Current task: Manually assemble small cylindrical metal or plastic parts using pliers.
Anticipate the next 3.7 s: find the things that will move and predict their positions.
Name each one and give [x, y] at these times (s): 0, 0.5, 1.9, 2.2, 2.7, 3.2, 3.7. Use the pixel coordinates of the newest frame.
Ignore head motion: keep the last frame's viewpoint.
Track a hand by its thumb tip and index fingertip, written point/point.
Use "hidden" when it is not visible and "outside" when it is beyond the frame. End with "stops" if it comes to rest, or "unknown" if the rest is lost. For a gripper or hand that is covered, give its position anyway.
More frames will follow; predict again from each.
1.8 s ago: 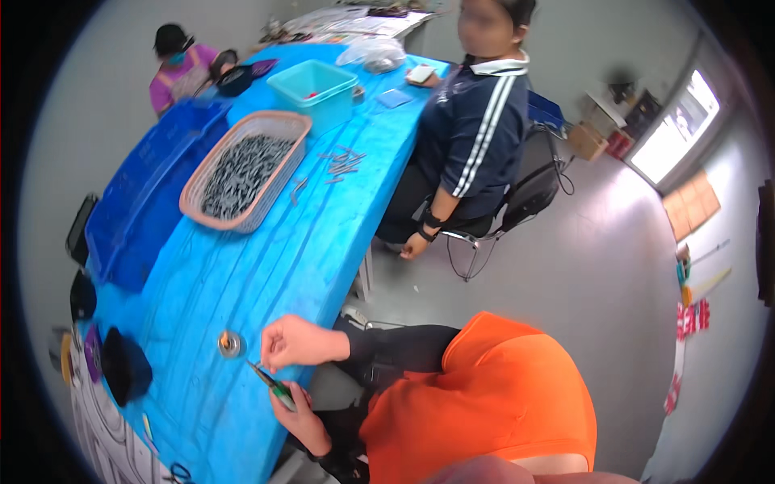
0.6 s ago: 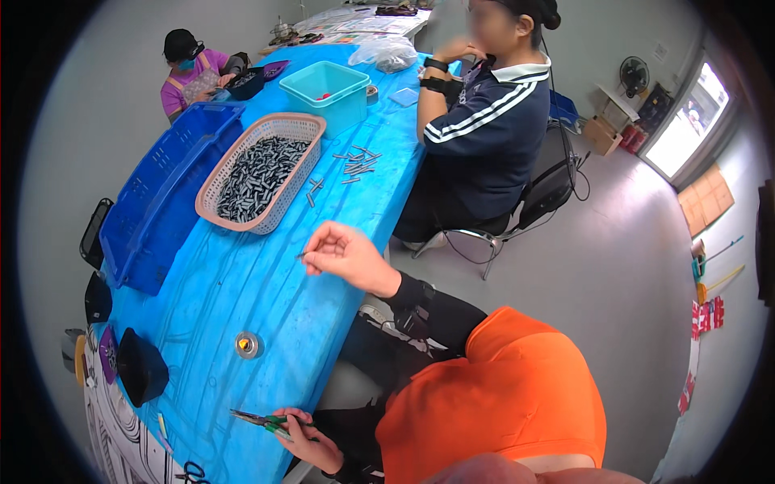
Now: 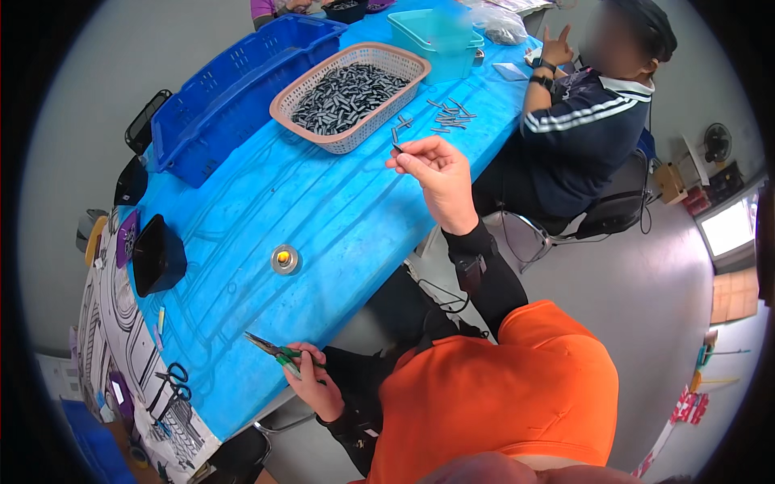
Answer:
green-handled needle-nose pliers: [279, 353] [279, 360] [279, 356] [284, 355] [276, 354] [269, 366] [273, 359]
small striped cylindrical part: [395, 136] hidden [392, 135] [397, 140] [410, 155] hidden hidden
right hand: [404, 155]/[406, 147] [429, 132]/[391, 129] [389, 132]/[403, 129] [402, 148]/[407, 143] [446, 164]/[467, 139] [441, 206]/[455, 211] [395, 162]/[401, 152]

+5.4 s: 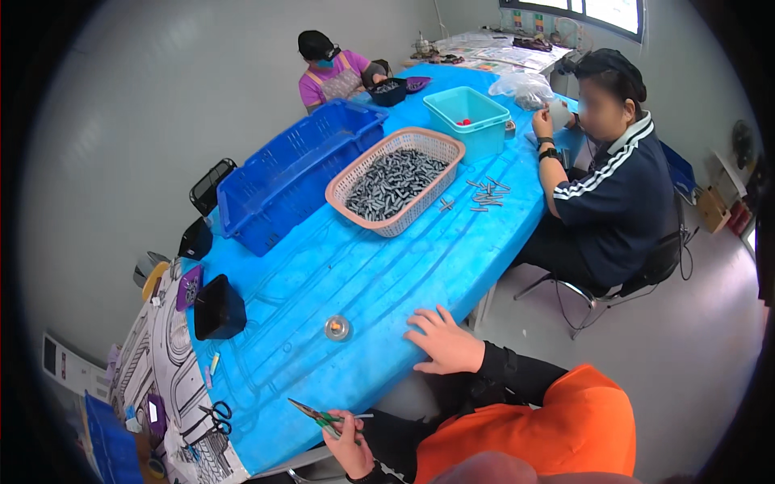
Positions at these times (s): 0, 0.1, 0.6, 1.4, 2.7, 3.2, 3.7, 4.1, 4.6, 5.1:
green-handled needle-nose pliers: [320, 417] [320, 415] [315, 407] [338, 403] [351, 393] [360, 393] [361, 395] [354, 392] [317, 417] [319, 413]
small striped cylindrical part: [364, 416] [364, 415] hidden hidden [397, 393] [405, 392] [403, 396] [400, 391] [353, 405] [356, 404]
left hand: [347, 415]/[334, 411] [342, 412]/[331, 409] [340, 401]/[334, 399] [366, 409]/[358, 406] [378, 396]/[369, 389] [386, 398]/[375, 390] [387, 397]/[377, 390] [383, 396]/[372, 389] [348, 412]/[334, 406] [345, 408]/[336, 403]
right hand: [420, 365]/[410, 334] [422, 365]/[411, 334] [419, 364]/[408, 329] [394, 425]/[380, 420] [392, 398]/[383, 397] [396, 397]/[400, 393] [393, 396]/[399, 394] [395, 388]/[397, 392] [458, 305]/[489, 271] [441, 337]/[454, 306]

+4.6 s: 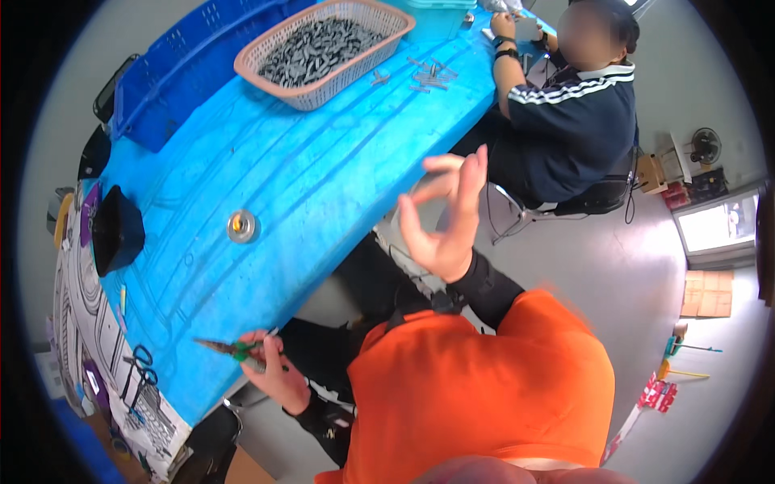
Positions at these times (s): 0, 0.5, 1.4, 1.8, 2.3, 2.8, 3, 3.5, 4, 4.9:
green-handled needle-nose pliers: [235, 350] [236, 343] [240, 338] [253, 330] [265, 318] [258, 317] [257, 312] [254, 317] [252, 315] [263, 302]
small striped cylindrical part: [272, 333] [271, 329] [277, 326] [291, 319] [303, 304] [297, 302] [296, 293] [249, 213] [243, 214] [254, 230]
left hand: [268, 338]/[251, 332] [263, 332]/[253, 327] [270, 328]/[260, 323] [285, 322]/[272, 315] [300, 309]/[287, 307] [289, 307]/[278, 306] [290, 306]/[275, 302] [283, 311]/[271, 305] [281, 310]/[270, 303] [287, 304]/[274, 298]
right hand: [407, 196]/[479, 152] [379, 237]/[411, 196] [406, 191]/[362, 187] [334, 270]/[320, 264] [311, 302]/[308, 297] [306, 297]/[307, 294] [305, 289]/[307, 286] [257, 214]/[259, 210] [250, 214]/[254, 211] [261, 228]/[264, 225]

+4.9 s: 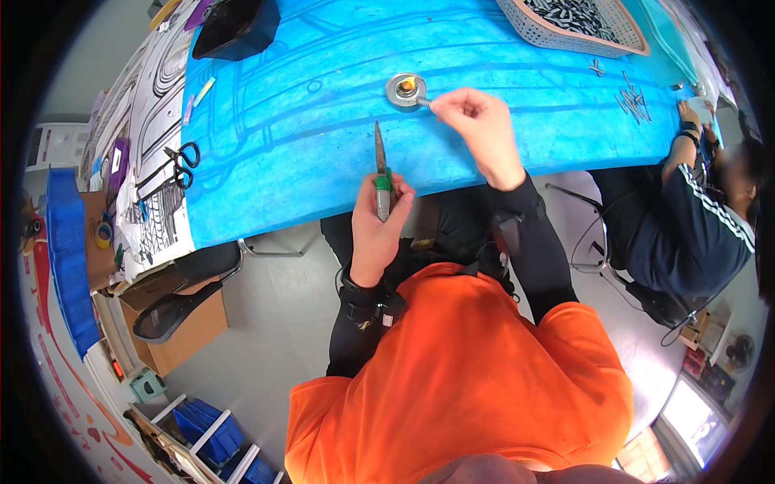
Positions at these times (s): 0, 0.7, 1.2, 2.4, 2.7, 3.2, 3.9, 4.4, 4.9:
green-handled needle-nose pliers: [383, 175] [402, 184] [402, 186] [353, 187] [350, 192] [374, 188] [389, 182] [399, 186] [390, 183]
small striped cylindrical part: [424, 103] [418, 147] [417, 151] hidden hidden hidden hidden hidden hidden
small striped cylindrical part: hidden hidden hidden [594, 67] [590, 74] [550, 108] [435, 205] stops
left hand: [408, 193]/[397, 179] [423, 207]/[419, 187] [415, 199]/[414, 204] [379, 207]/[378, 189] [379, 210]/[377, 192] [407, 207]/[403, 193] [427, 206]/[418, 189] [433, 205]/[423, 194] [428, 199]/[417, 189]
right hand: [436, 106]/[436, 106] [435, 146]/[430, 148] [432, 152]/[427, 153] [595, 67]/[603, 70] [593, 77]/[598, 78] [545, 136]/[541, 131] [443, 217]/[442, 211] [445, 210]/[449, 208] [439, 206]/[438, 202]

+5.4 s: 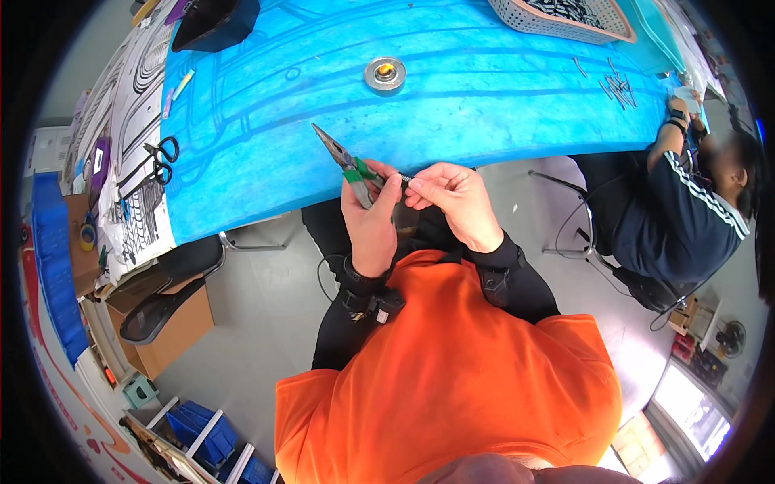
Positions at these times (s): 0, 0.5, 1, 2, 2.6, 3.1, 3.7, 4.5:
green-handled needle-nose pliers: [351, 169] [338, 165] [356, 169] [350, 183] [330, 175] [353, 174] [357, 172] [391, 171]
small striped cylindrical part: [407, 178] [418, 88] [427, 58] [433, 55] [405, 63] [394, 66] [397, 67] [412, 133]
left hand: [397, 178]/[383, 165] [382, 171]/[371, 160] [321, 174]/[325, 162] [316, 174]/[313, 167] [352, 184]/[342, 170] [380, 189]/[373, 175] [384, 187]/[377, 174] [412, 195]/[408, 180]
right hand: [418, 182]/[412, 181] [427, 99]/[431, 98] [438, 66]/[437, 66] [442, 60]/[439, 63] [414, 71]/[418, 71] [405, 73]/[408, 73] [407, 73]/[410, 72] [429, 132]/[426, 135]

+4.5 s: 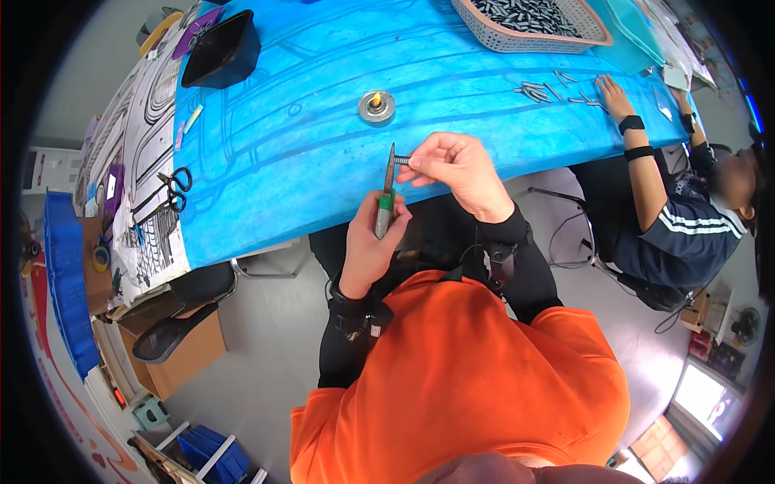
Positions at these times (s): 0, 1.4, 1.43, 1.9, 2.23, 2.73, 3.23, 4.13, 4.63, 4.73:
green-handled needle-nose pliers: [386, 196] [323, 193] [322, 193] [311, 202] [309, 204] [303, 200] [302, 211] [305, 215] [301, 204] [302, 205]
small striped cylindrical part: [402, 160] [562, 114] [559, 112] [570, 34] outside hidden hidden hidden hidden hidden
left hand: [407, 217]/[402, 203] [349, 203]/[350, 192] [348, 203]/[349, 192] [337, 211]/[338, 202] [331, 211]/[331, 201] [327, 206]/[326, 197] [326, 212]/[326, 203] [333, 223]/[333, 212] [324, 207]/[321, 196] [325, 208]/[323, 197]
right hand: [416, 158]/[414, 160] [565, 132]/[576, 134] [560, 130]/[571, 131] [566, 58]/[572, 62] [563, 4]/[573, 1] [520, 101]/[536, 82] [535, 95]/[566, 92] [561, 83]/[553, 77] [541, 63]/[541, 62] [540, 66]/[539, 67]

